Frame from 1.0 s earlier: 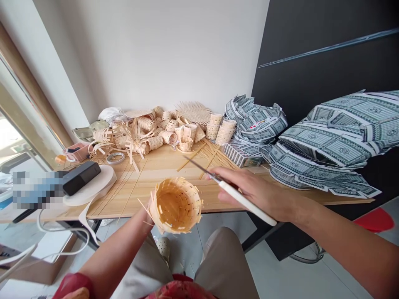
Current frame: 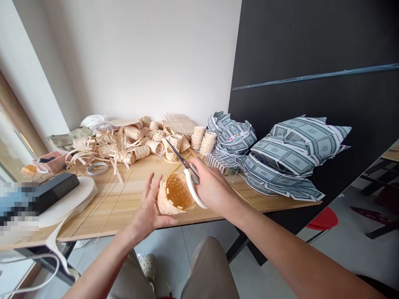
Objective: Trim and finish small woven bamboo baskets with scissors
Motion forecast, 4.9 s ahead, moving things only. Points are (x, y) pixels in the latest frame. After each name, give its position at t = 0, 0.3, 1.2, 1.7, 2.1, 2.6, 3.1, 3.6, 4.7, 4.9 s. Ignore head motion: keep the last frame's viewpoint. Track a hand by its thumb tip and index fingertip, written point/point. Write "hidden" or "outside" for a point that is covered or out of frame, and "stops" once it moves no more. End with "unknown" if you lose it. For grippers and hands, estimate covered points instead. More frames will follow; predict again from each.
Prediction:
small woven bamboo basket: (175, 194) (175, 192) (167, 191) (166, 190) (168, 193) (171, 195) (171, 199) (173, 202) (174, 208) (174, 208)
white-handled scissors: (188, 170) (187, 170) (208, 190) (209, 190) (210, 191) (215, 196) (215, 194) (214, 196) stops
left hand: (174, 219)/(159, 174) (180, 213)/(162, 173) (171, 213)/(159, 172) (168, 211)/(156, 173) (170, 215)/(159, 176) (173, 220)/(164, 177) (170, 226)/(165, 181) (173, 227)/(165, 179) (169, 238)/(170, 185) (169, 238)/(171, 186)
right hand: (188, 179)/(185, 168) (186, 179)/(184, 170) (208, 194)/(205, 188) (210, 192)/(207, 188) (210, 193)/(208, 189) (211, 197)/(211, 193) (209, 199)/(211, 191) (207, 205)/(210, 197) (210, 204)/(212, 195) (210, 204)/(213, 195)

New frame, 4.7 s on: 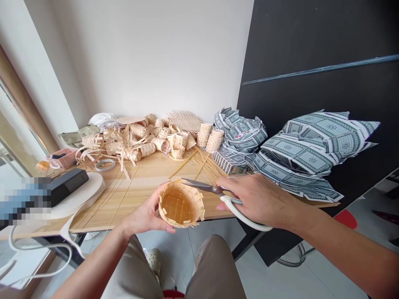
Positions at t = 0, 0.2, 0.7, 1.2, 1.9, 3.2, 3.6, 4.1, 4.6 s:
small woven bamboo basket: (181, 204) (181, 204) (180, 201) (181, 192) (169, 181) (170, 179) stops
white-handled scissors: (223, 194) (225, 195) (223, 193) (199, 163) (177, 161) (176, 165) (173, 162) stops
left hand: (177, 233)/(177, 182) (177, 233)/(178, 183) (174, 228)/(176, 180) (176, 214)/(182, 180) (163, 165)/(166, 168) (164, 169)/(167, 170) stops
right hand: (218, 201)/(220, 193) (218, 201)/(221, 193) (218, 199)/(220, 191) (188, 174)/(191, 163) (173, 166)/(175, 162) (176, 167)/(173, 163) (172, 164)/(169, 160) stops

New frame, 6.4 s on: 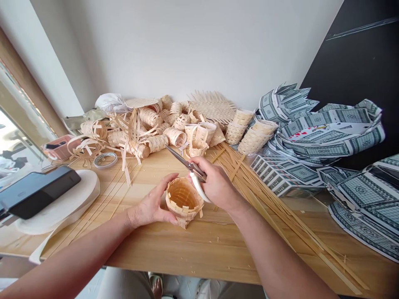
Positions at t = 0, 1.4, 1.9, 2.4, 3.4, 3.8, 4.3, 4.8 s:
small woven bamboo basket: (185, 200) (156, 194) (152, 197) (152, 196) (154, 202) (151, 205) (149, 206) (151, 210)
white-handled scissors: (192, 172) (197, 187) (196, 190) (195, 188) (191, 191) (190, 194) (189, 195) (188, 197)
left hand: (178, 222)/(179, 175) (147, 218)/(166, 176) (139, 222)/(165, 180) (141, 219)/(163, 177) (137, 227)/(164, 189) (129, 228)/(161, 195) (126, 228)/(162, 194) (127, 230)/(163, 200)
right hand: (189, 176)/(187, 167) (190, 194)/(189, 187) (190, 196)/(191, 193) (190, 194)/(189, 187) (190, 192)/(190, 190) (189, 195)/(190, 194) (187, 195)/(187, 194) (186, 196)/(185, 197)

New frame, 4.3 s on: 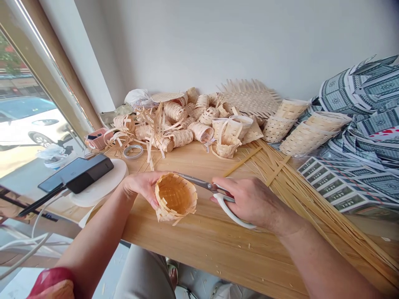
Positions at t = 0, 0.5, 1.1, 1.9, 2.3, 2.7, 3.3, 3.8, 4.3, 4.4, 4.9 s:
small woven bamboo basket: (176, 198) (177, 201) (187, 170) (219, 183) (214, 187) (211, 184) (181, 171) (181, 169) (178, 166) (179, 166) (183, 169)
white-handled scissors: (217, 192) (216, 195) (234, 167) (261, 162) (246, 164) (245, 165) (220, 182) (215, 182) (212, 183) (212, 184) (210, 187)
left hand: (155, 214)/(188, 188) (155, 216)/(189, 194) (189, 191)/(185, 152) (216, 171)/(214, 150) (222, 173)/(214, 167) (214, 176)/(205, 178) (186, 175)/(185, 163) (183, 177)/(174, 147) (179, 176)/(179, 155) (180, 177)/(179, 154) (182, 183)/(181, 155)
right hand: (215, 192)/(214, 191) (214, 193)/(213, 194) (213, 177)/(218, 168) (245, 160)/(221, 154) (234, 166)/(217, 164) (232, 165)/(222, 162) (209, 187)/(211, 177) (205, 187)/(208, 182) (209, 191)/(208, 182) (208, 191)/(208, 182) (206, 191)/(206, 185)

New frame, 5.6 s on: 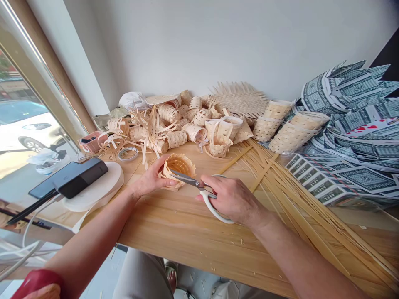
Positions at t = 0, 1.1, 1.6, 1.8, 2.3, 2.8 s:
small woven bamboo basket: (178, 171) (167, 164) (165, 171) (169, 172) (199, 176) (227, 185)
white-handled scissors: (203, 189) (225, 172) (269, 195) (278, 205) (330, 251) (330, 251)
left hand: (178, 184)/(177, 159) (166, 175)/(169, 153) (152, 173)/(167, 165) (162, 172)/(172, 161) (201, 177)/(203, 159) (211, 226)/(202, 215)
right hand: (197, 195)/(201, 189) (223, 175)/(223, 169) (272, 198)/(267, 195) (287, 209)/(282, 206) (203, 186)/(209, 162) (234, 187)/(219, 173)

